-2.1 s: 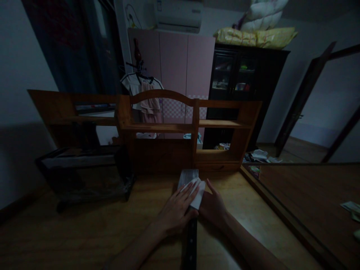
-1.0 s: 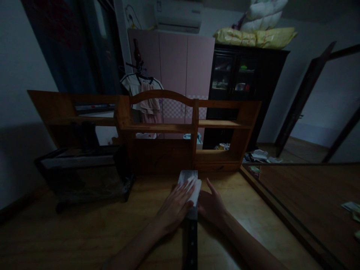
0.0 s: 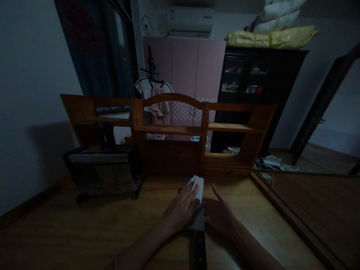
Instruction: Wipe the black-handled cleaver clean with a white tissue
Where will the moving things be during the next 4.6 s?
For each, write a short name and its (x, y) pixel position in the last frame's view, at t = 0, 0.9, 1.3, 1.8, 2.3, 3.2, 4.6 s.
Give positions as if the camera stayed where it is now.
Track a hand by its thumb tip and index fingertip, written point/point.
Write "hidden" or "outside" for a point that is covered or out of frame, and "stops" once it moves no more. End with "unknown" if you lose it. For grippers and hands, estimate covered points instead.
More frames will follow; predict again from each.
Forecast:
black-handled cleaver: (198, 221) (192, 224) (192, 221) (193, 219) (197, 218) (199, 213) (202, 207)
white tissue: (196, 188) (194, 183) (189, 181) (184, 176) (205, 192) (208, 199) (204, 197)
left hand: (198, 201)/(200, 185) (196, 194)/(196, 178) (191, 190)/(190, 177) (185, 185)/(184, 172) (201, 202)/(209, 187) (212, 219)/(215, 196) (208, 211)/(212, 193)
right hand: (211, 186)/(198, 198) (207, 189)/(192, 199) (208, 188)/(195, 198) (211, 187)/(195, 192) (212, 186)/(194, 192) (218, 185)/(206, 189) (221, 184)/(209, 184)

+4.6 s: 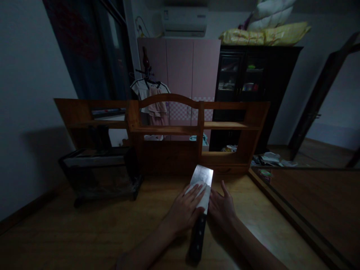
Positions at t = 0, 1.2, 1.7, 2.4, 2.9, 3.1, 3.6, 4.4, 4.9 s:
white tissue: (201, 196) (201, 195) (201, 191) (200, 193) (209, 206) (208, 208) (203, 210) (201, 195) (197, 189)
left hand: (205, 209)/(208, 191) (205, 213)/(207, 191) (206, 215)/(204, 186) (203, 210)/(205, 190) (207, 221)/(216, 206) (206, 219)/(215, 209) (200, 210)/(209, 212) (199, 212)/(206, 195) (198, 203)/(201, 185)

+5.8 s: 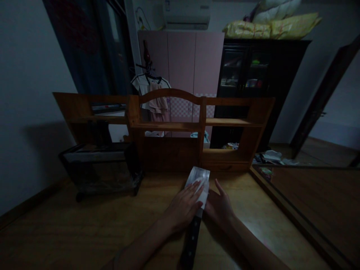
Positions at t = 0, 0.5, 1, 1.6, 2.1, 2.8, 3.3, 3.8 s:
black-handled cleaver: (196, 208) (194, 211) (194, 216) (191, 220) (190, 220) (185, 227) (191, 218) (191, 218)
white tissue: (200, 193) (187, 180) (194, 184) (195, 184) (185, 180) (189, 178) (192, 181) (204, 193)
left hand: (202, 204)/(207, 187) (186, 186)/(187, 173) (195, 195)/(196, 181) (198, 196)/(198, 180) (188, 194)/(190, 180) (189, 186)/(190, 175) (192, 189)/(194, 176) (200, 212)/(198, 179)
right hand: (213, 181)/(201, 182) (208, 181)/(198, 186) (208, 182)/(195, 191) (206, 183)/(194, 195) (207, 183)/(194, 194) (202, 188)/(186, 198) (206, 182)/(191, 189) (203, 185)/(196, 184)

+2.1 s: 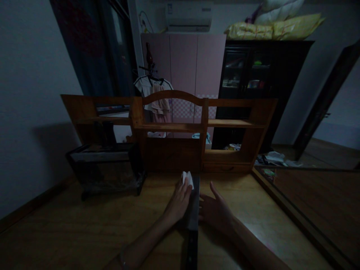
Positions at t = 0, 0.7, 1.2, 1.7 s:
black-handled cleaver: (192, 220) (187, 227) (194, 218) (193, 218)
white tissue: (187, 181) (191, 179) (194, 181) (206, 193)
left hand: (190, 194)/(192, 181) (191, 187)/(192, 175) (195, 190)/(196, 177) (202, 212)/(201, 179)
right hand: (209, 183)/(196, 194) (204, 188)/(188, 198) (209, 182)/(193, 189) (205, 186)/(199, 185)

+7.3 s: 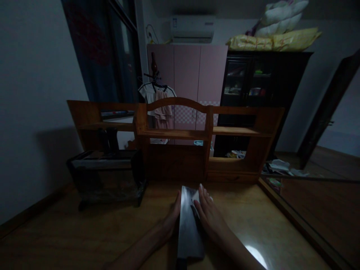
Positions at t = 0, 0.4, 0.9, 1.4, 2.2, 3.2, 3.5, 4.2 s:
black-handled cleaver: (188, 239) (188, 242) (189, 240) (189, 239) (189, 241) (188, 241) (189, 249) (190, 251)
white tissue: (200, 200) (189, 199) (194, 198) (198, 192) (187, 205) (201, 196) (186, 202) (189, 199)
right hand: (195, 204)/(199, 186) (183, 218)/(183, 193) (190, 208)/(192, 187) (194, 205)/(198, 184) (186, 218)/(182, 195) (196, 204)/(197, 185) (183, 218)/(182, 193) (185, 214)/(185, 190)

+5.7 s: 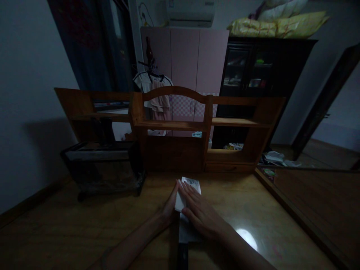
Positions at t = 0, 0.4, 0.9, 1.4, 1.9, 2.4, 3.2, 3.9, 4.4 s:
black-handled cleaver: (187, 228) (188, 225) (188, 223) (187, 224) (187, 224) (187, 224) (187, 223) (186, 225) (184, 220)
white tissue: (183, 197) (191, 190) (197, 187) (188, 196) (190, 191) (191, 186) (194, 189) (184, 200) (191, 194)
right hand: (184, 211)/(183, 184) (188, 203)/(189, 182) (193, 197)/(196, 177) (184, 211)/(182, 187) unknown

